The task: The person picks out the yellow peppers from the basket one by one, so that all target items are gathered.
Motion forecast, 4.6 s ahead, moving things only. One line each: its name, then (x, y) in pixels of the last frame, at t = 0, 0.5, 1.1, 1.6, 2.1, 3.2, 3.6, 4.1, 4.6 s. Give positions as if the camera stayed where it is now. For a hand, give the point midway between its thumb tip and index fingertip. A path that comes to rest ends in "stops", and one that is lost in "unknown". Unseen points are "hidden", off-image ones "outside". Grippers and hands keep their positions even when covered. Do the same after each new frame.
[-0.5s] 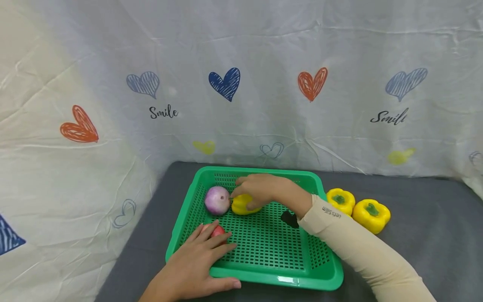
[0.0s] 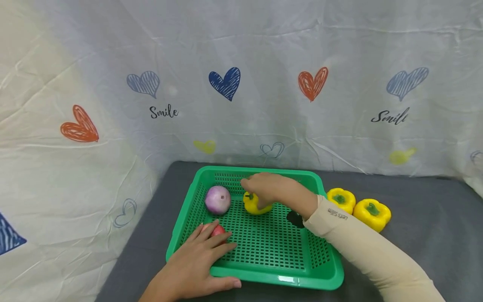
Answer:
yellow bell pepper: (257, 202) (272, 207) (268, 209) (275, 212) (292, 220) (354, 244) (380, 241) (379, 243) (375, 239)
right hand: (249, 199) (260, 204) (261, 212) (267, 216) (284, 227) (344, 248) (371, 245) stops

